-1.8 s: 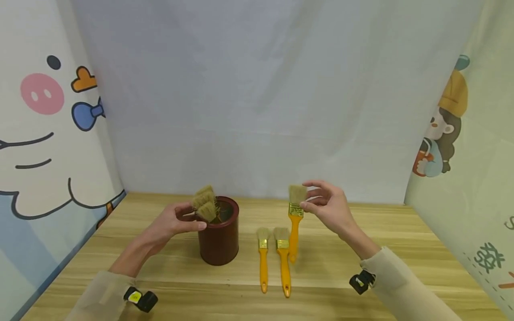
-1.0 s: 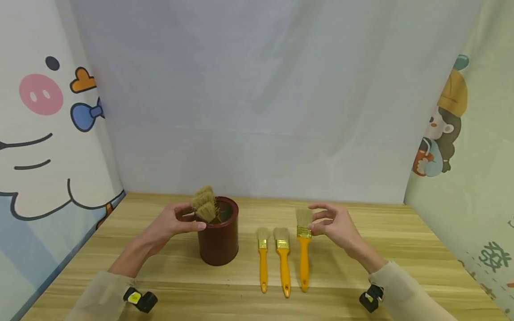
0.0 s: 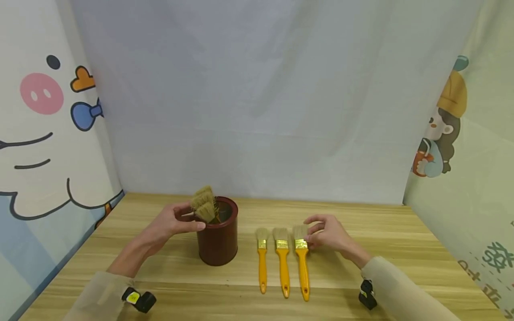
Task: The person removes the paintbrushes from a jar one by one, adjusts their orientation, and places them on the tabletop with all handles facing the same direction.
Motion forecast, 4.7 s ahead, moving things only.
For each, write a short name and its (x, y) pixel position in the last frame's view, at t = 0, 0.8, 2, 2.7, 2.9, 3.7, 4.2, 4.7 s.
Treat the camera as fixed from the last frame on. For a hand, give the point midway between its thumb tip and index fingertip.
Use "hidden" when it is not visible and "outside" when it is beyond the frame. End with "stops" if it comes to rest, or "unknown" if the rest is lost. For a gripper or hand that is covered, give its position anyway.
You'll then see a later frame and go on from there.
right hand: (298, 228) (298, 228) (298, 231) (299, 230) (300, 224) (265, 213) (228, 210) (215, 210)

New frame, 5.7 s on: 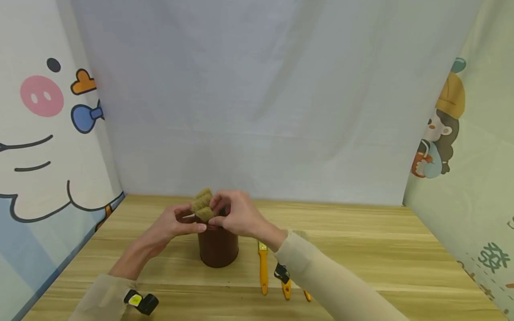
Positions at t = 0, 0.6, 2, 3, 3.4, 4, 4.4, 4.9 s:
narrow yellow-handled paintbrush: (206, 215) (220, 210) (236, 179) (272, 213) (289, 226) (309, 240) (318, 248) (322, 258)
right hand: (210, 213) (218, 195) (237, 151) (269, 184) (285, 194) (304, 207) (311, 213) (313, 224)

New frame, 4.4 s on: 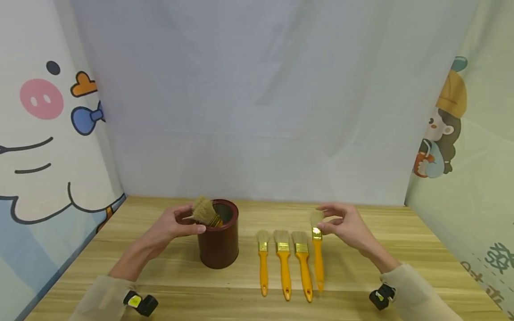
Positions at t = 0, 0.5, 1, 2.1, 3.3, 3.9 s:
narrow yellow-handled paintbrush: (318, 249) (322, 258) (322, 264) (321, 265) (316, 286) (316, 286)
right hand: (311, 214) (313, 225) (312, 233) (311, 234) (308, 223) (259, 220)

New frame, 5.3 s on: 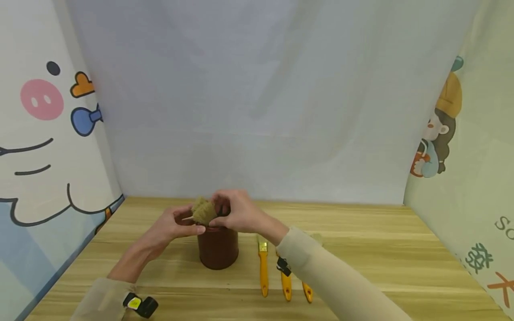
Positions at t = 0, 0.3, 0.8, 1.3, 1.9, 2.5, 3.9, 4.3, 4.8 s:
wide yellow-handled paintbrush: (206, 214) (206, 215) (208, 213) (215, 208) (222, 193) (233, 179) (282, 226) (295, 231) (321, 239)
right hand: (210, 213) (210, 213) (210, 208) (214, 195) (223, 169) (235, 154) (279, 198) (291, 200) (316, 207)

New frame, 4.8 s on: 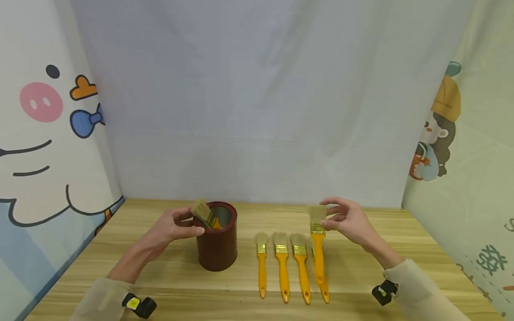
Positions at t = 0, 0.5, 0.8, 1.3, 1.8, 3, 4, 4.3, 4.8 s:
wide yellow-handled paintbrush: (318, 243) (336, 259) (338, 263) (339, 266) (338, 266) (330, 255) stops
right hand: (313, 210) (327, 225) (330, 231) (331, 236) (330, 237) (280, 211) (204, 207) stops

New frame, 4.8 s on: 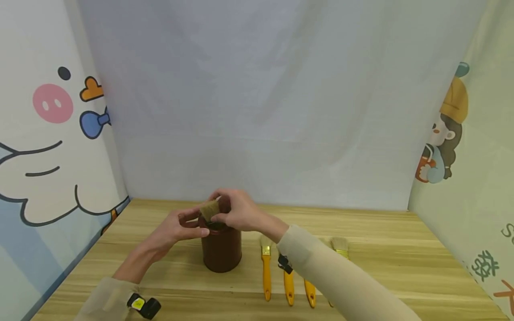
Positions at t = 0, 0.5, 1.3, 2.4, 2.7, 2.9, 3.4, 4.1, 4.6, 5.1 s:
wide yellow-handled paintbrush: (211, 217) (213, 218) (221, 207) (239, 187) (253, 199) (261, 210) (289, 233) (333, 252) (364, 265) (367, 270)
right hand: (210, 210) (212, 208) (220, 183) (244, 160) (256, 171) (263, 181) (288, 202) (328, 217) (353, 230) (356, 239)

